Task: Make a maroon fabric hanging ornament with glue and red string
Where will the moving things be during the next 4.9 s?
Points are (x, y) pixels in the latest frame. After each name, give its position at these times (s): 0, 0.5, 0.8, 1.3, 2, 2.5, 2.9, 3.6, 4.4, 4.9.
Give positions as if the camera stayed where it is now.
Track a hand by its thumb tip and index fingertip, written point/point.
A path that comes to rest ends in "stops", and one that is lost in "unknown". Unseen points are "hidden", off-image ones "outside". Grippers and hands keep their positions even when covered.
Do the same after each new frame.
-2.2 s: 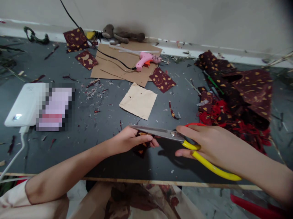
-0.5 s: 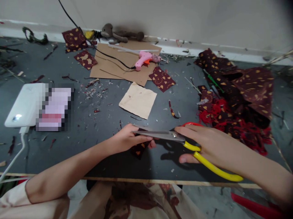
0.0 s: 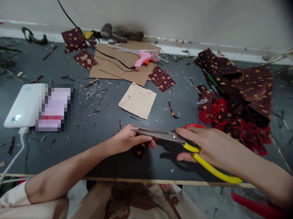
red and yellow handled scissors: (187, 142) (190, 137) (193, 129) (194, 125) stops
small folded maroon fabric piece: (140, 146) (141, 142) (141, 140) (137, 129) (151, 126) (146, 120) (144, 120) (146, 123) (146, 128) (141, 125)
left hand: (153, 138)/(155, 146) (153, 132)/(156, 133) (151, 128)/(154, 122) (140, 112)/(143, 108) (146, 127)/(147, 126) (145, 122)/(146, 121) (145, 120)/(144, 122) (146, 125)/(147, 124) (144, 126)/(144, 126) (143, 118)/(137, 118)
right hand: (176, 155)/(178, 138) (178, 145)/(183, 135) (190, 134)/(189, 124) (194, 125)/(190, 118) (158, 121)/(155, 117) (162, 120)/(160, 120) (155, 124)/(154, 124) (157, 123)/(156, 121) (162, 122)/(160, 123) (155, 123)/(157, 131)

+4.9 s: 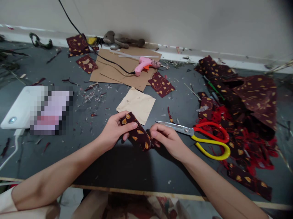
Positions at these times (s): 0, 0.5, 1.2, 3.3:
small folded maroon fabric piece: (137, 132) (137, 134) (137, 134) (143, 152)
left hand: (139, 124)/(134, 124) (140, 125)/(134, 125) (140, 125)/(134, 125) (144, 148)/(153, 145)
right hand: (151, 130)/(154, 139) (151, 130)/(147, 129) (159, 122)/(162, 137) (196, 109)/(204, 107)

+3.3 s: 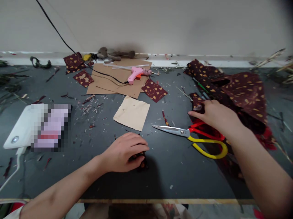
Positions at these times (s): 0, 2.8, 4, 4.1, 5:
small folded maroon fabric piece: (141, 158) (140, 155) hidden hidden (138, 152)
large maroon patterned fabric: (236, 94) (239, 98) (241, 108) stops
loose red string bundle: hidden (168, 120) (144, 168) (138, 160) (103, 110)
round red string clump: hidden hidden (186, 118) (186, 118) (192, 123)
maroon patterned fabric strip: hidden hidden (159, 170) (157, 159) (181, 118)
left hand: (142, 154)/(150, 150) (139, 143)/(147, 136) (142, 147)/(151, 140) (134, 134)/(140, 136) (93, 101)/(90, 113)
right hand: (189, 110)/(197, 108) (190, 156)/(171, 134) (166, 158)/(145, 159) (169, 154)/(152, 149) (193, 106)/(194, 108)

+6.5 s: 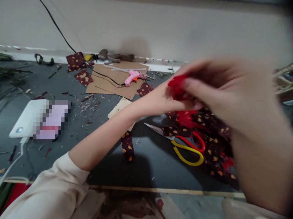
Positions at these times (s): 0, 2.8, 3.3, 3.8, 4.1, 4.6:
cream cloth square: (121, 111) (121, 111) (128, 114) (183, 47) (149, 61) (149, 61)
large maroon patterned fabric: (217, 134) (220, 119) (216, 120) stops
loose red string bundle: hidden (60, 90) (108, 116) (106, 111) (105, 109) (109, 114)
maroon patterned fabric strip: (176, 131) (176, 131) (176, 131) (176, 131) (176, 131) (178, 119)

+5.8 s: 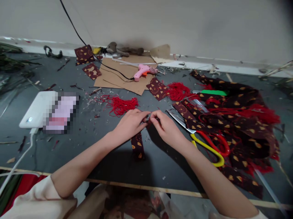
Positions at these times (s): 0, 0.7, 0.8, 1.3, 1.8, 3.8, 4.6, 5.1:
single red string strand: (149, 117) (144, 126) (144, 123) (144, 121) (145, 120) (136, 119) stops
left hand: (147, 123)/(150, 118) (142, 123)/(143, 123) (140, 121)/(141, 121) (133, 118)/(135, 117) (135, 116)/(137, 112) unknown
right hand: (153, 118)/(152, 122) (143, 131)/(142, 133) (148, 127)/(145, 130) (154, 123)/(151, 124) (155, 123)/(152, 124) unknown

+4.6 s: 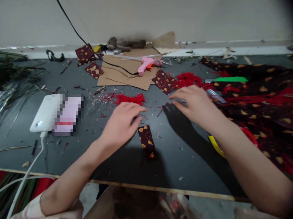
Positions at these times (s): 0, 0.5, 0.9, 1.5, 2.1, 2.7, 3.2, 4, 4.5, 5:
single red string strand: (144, 117) (145, 117) (150, 119) (150, 124) (149, 126) (150, 127) (152, 126) (154, 125) stops
left hand: (141, 118)/(145, 114) (145, 116)/(145, 118) (146, 119)/(148, 120) (148, 121)/(148, 123) (147, 121)/(148, 122) (149, 123)/(148, 125) (150, 124)/(149, 127) (148, 126)/(148, 128) stops
right hand: (171, 102)/(167, 99) (167, 105)/(167, 108) (156, 121)/(152, 122) (153, 125)/(151, 125) (151, 128)/(149, 131) (152, 127)/(151, 130) (153, 126)/(153, 129) (154, 126)/(150, 127) (155, 126)/(155, 130) (153, 127)/(152, 128)

